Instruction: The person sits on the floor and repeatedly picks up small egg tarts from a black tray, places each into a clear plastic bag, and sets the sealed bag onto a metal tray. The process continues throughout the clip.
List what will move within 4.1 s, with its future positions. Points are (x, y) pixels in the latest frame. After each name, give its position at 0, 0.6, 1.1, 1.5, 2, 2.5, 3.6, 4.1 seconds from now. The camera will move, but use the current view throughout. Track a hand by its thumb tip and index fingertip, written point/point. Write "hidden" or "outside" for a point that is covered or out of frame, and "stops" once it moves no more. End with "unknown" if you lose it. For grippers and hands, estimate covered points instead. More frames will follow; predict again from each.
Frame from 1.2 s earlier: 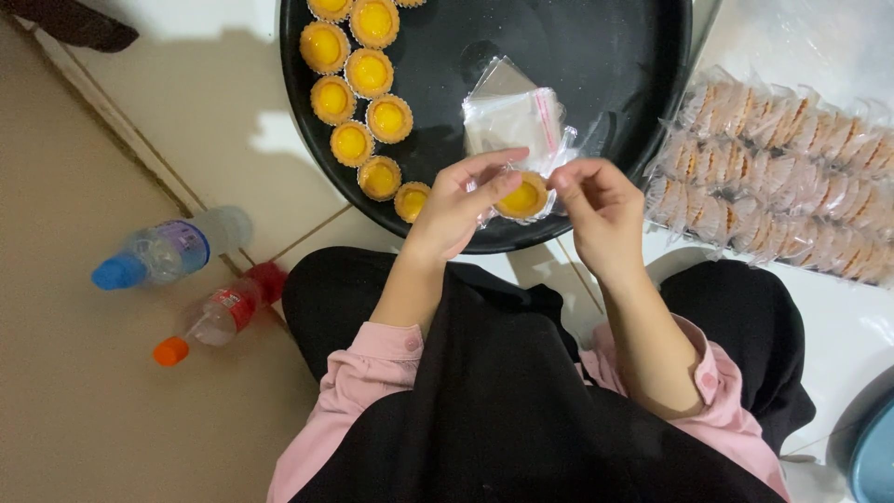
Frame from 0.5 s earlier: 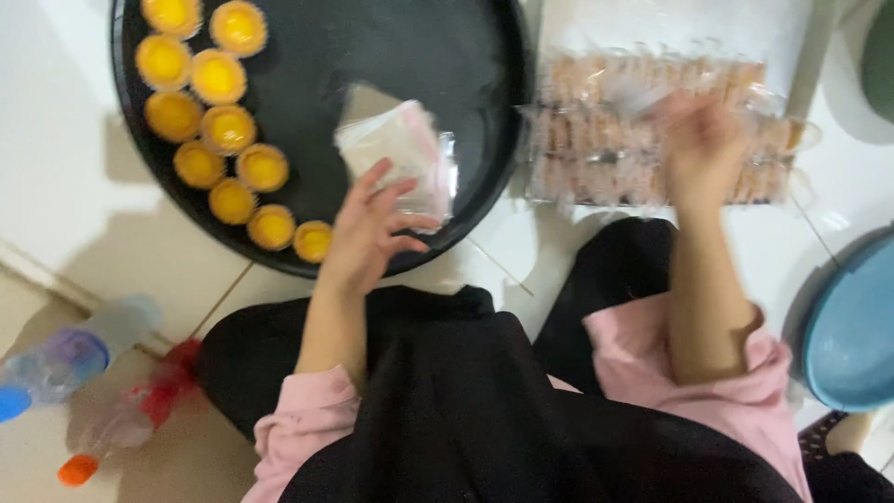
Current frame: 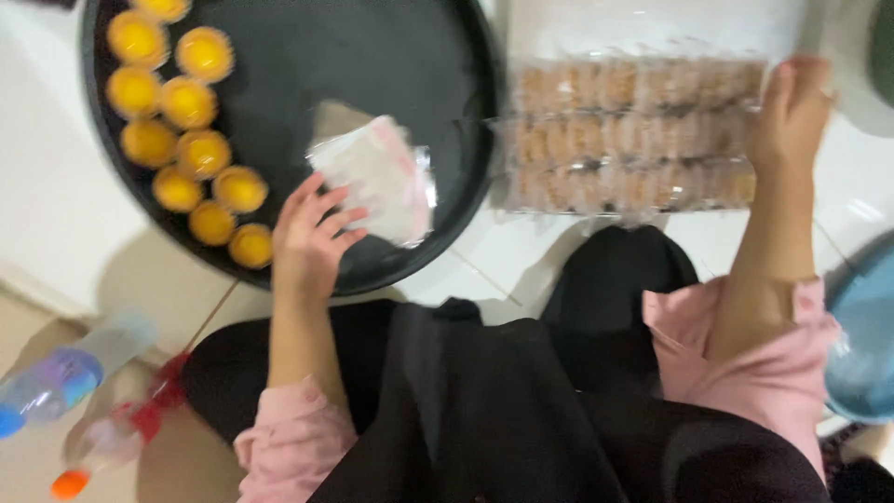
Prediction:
yellow egg tart: (240, 189) (240, 189) (240, 189) (298, 196) (322, 232) (341, 235) hidden hidden
clear plastic bag: hidden (359, 175) (254, 193) (285, 208) (327, 228) (352, 228) hidden hidden
left hand: (311, 198)/(320, 178) (350, 200)/(309, 178) (243, 216)/(227, 194) (261, 210)/(260, 198) (318, 232)/(306, 200) (367, 258)/(329, 179) (316, 203)/(320, 188) (365, 197)/(306, 173)
right hand: (786, 69)/(788, 67) (401, 186)/(410, 179) (286, 205)/(248, 143) (310, 226)/(305, 103) (362, 207)/(343, 145) (421, 211)/(410, 176) (553, 124)/(591, 82) (398, 174)/(407, 169)

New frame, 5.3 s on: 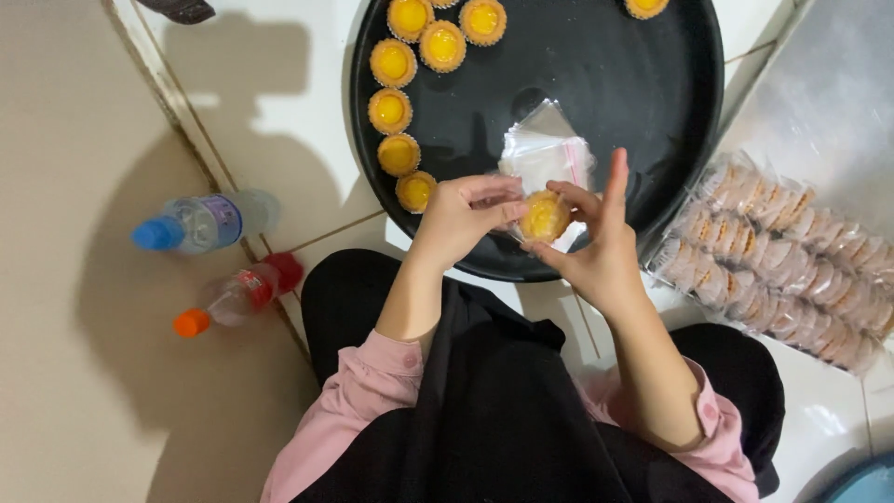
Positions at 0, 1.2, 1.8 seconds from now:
yellow egg tart: (542, 217) (569, 221) (575, 230)
clear plastic bag: (539, 218) (565, 222) (567, 229)
left hand: (532, 206)/(525, 183) (553, 229)/(554, 195) (567, 232)/(566, 192)
right hand: (531, 245)/(634, 150) (595, 219)/(597, 201) (603, 200)/(600, 194)

